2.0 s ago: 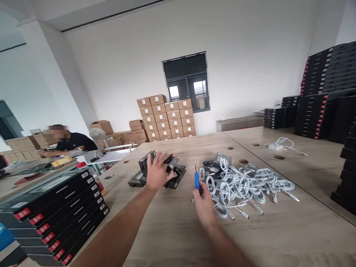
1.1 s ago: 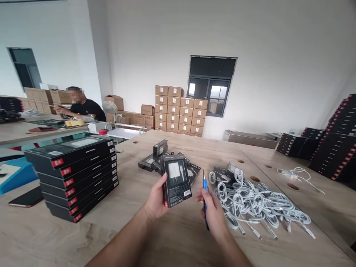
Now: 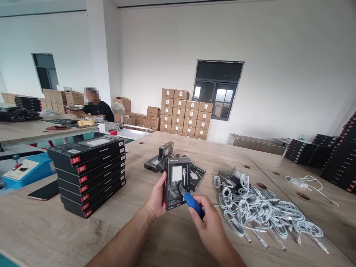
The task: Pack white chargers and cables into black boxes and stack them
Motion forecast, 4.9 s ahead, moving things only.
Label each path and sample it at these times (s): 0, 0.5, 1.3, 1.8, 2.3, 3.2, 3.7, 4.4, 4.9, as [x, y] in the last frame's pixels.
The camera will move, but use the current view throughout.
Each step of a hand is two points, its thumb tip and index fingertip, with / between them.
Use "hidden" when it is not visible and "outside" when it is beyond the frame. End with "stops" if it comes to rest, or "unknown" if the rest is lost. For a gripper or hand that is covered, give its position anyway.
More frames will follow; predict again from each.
blue utility knife: [192, 202] [200, 198] [203, 196] [199, 210] [195, 211] [215, 205] [204, 212] [208, 227] [208, 227]
black charger box: [177, 183] [184, 203] [176, 176] [179, 177] [181, 182] [189, 184] [178, 178] [185, 196] [201, 182]
left hand: [168, 171]/[183, 178] [180, 178]/[193, 197] [181, 185]/[184, 177] [191, 195]/[185, 175] [184, 196]/[179, 169] [196, 203]/[194, 183] [183, 191]/[186, 178] [177, 186]/[188, 186] [195, 192]/[186, 200]
right hand: [192, 207]/[191, 202] [201, 201]/[199, 193] [200, 197]/[200, 194] [194, 196]/[194, 199] [190, 199]/[190, 199] [213, 187]/[214, 192] [199, 195]/[200, 199] [200, 197]/[195, 205] [205, 191]/[207, 192]

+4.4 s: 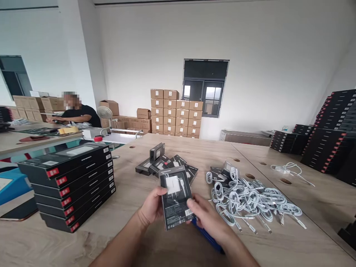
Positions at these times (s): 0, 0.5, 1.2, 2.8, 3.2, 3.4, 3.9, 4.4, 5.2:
black charger box: [176, 197] [191, 181] [184, 186] [171, 209] [148, 233] [143, 221] [158, 197] [169, 197] [158, 193]
left hand: [168, 188]/[179, 187] [187, 192]/[178, 201] [176, 181]/[179, 191] [168, 205]/[172, 193] [164, 234]/[167, 198] [162, 231]/[167, 196] [163, 209]/[183, 186] [173, 208]/[185, 183] [168, 205]/[177, 179]
right hand: [190, 195]/[187, 204] [196, 189]/[199, 190] [193, 188]/[192, 195] unknown

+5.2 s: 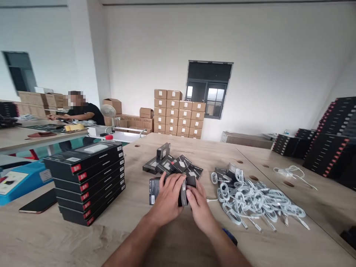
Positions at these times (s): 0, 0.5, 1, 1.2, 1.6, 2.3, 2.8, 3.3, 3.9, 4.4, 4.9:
black charger box: [170, 191] [162, 196] [159, 198] [149, 200] [143, 203] [143, 203] [143, 203] [143, 203] [143, 203] [151, 202] [160, 194]
clear plastic tray with white charger: [185, 191] [194, 190] [189, 200] [197, 193] [185, 206] [191, 183] [185, 192] [185, 198] [189, 200] [199, 185] [192, 185]
coiled white cable: hidden hidden [182, 199] [190, 192] [179, 210] [193, 192] [187, 208] [216, 186] [217, 178] stops
left hand: [177, 203]/[186, 179] [174, 202]/[185, 177] [173, 210]/[185, 182] [164, 207]/[167, 175] [182, 190]/[185, 189] [183, 183]/[182, 183] [182, 190]/[187, 190] [188, 202]/[189, 181] [190, 199]/[191, 188] [169, 204]/[168, 188] [179, 204]/[178, 175]
right hand: [186, 193]/[184, 190] [206, 187]/[205, 183] [199, 213]/[191, 185] [206, 207]/[200, 179] [204, 213]/[188, 187] [190, 196]/[193, 195] [196, 206]/[188, 189] [206, 184]/[196, 183] [212, 181]/[213, 172] [214, 184]/[216, 181] [204, 187]/[209, 176]

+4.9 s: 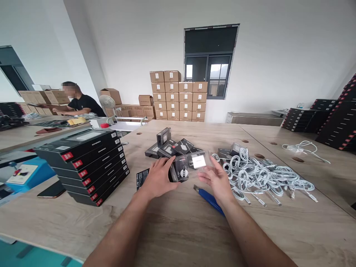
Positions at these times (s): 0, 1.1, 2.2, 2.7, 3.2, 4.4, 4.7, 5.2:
blue utility knife: [210, 201] [210, 201] [210, 201] [210, 201] [210, 201] [210, 201] [222, 213] [230, 178]
black charger box: [159, 175] [185, 169] [186, 179] [187, 184] [188, 185] [74, 133] [80, 133] [72, 133]
black charger box: [195, 151] [195, 151] [195, 151] [195, 151] [195, 151] [195, 151] [195, 151] [202, 156]
clear plastic tray with white charger: [192, 165] [198, 157] [185, 177] hidden hidden hidden hidden hidden
left hand: [180, 183]/[177, 156] [192, 188]/[181, 150] [180, 171]/[175, 162] [178, 171]/[177, 162] [176, 170]/[182, 170] [70, 151]/[76, 135] [74, 148]/[75, 128] [202, 166]/[192, 153]
right hand: [203, 166]/[210, 155] [204, 167]/[202, 158] [198, 175]/[200, 168] [199, 173]/[196, 168] [197, 176]/[192, 173] [198, 189]/[202, 193] [206, 204]/[208, 201] [213, 163]/[211, 172]

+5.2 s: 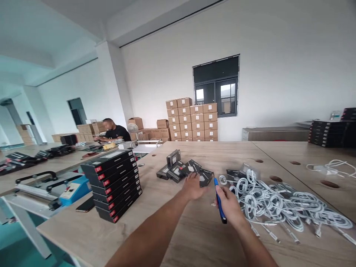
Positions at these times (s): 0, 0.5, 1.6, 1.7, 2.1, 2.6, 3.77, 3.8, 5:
blue utility knife: [220, 200] [231, 177] [217, 200] [214, 201] [183, 201] [183, 201] [195, 190] [194, 191] [207, 194]
black charger box: [203, 178] [201, 174] [170, 183] [173, 184] [170, 184] [172, 185] [178, 186] [178, 186] [187, 194]
left hand: [209, 188]/[200, 174] [194, 171]/[193, 171] [165, 176]/[183, 176] [168, 177]/[185, 178] [166, 177]/[183, 177] [168, 179]/[183, 180] [174, 180]/[188, 183] [175, 181]/[187, 184] [190, 204]/[197, 195]
right hand: [217, 185]/[217, 194] [223, 178]/[225, 184] [217, 187]/[220, 192] [215, 185]/[217, 192] [192, 206]/[192, 202] [192, 206]/[191, 201] [202, 194]/[202, 189] [201, 194]/[201, 190] [209, 186]/[210, 190]

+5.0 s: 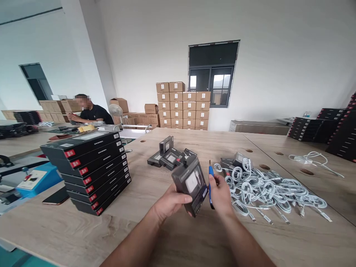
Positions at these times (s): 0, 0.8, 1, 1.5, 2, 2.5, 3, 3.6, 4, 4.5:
blue utility knife: [211, 184] [198, 183] [199, 182] [216, 169] [209, 195] [212, 211] [214, 213] [205, 220] [199, 216] [188, 223]
black charger box: [191, 184] [178, 177] [181, 178] [193, 198] [170, 174] [178, 191] [180, 193] [186, 194] [190, 195] [187, 176]
left hand: [191, 194]/[197, 184] [173, 172]/[182, 173] [175, 173]/[186, 174] [188, 183]/[195, 195] [157, 163]/[175, 167] [167, 182]/[180, 186] [169, 183]/[180, 186] [175, 188]/[187, 189] [182, 197]/[194, 188] [178, 175]/[190, 170]
right hand: [208, 175]/[207, 178] [197, 185]/[196, 184] [198, 183]/[197, 181] [215, 172]/[214, 172] [205, 185]/[200, 189] [205, 201]/[203, 211] [206, 204]/[207, 216] [200, 214]/[206, 226] [201, 217]/[198, 222] [194, 223]/[194, 227]

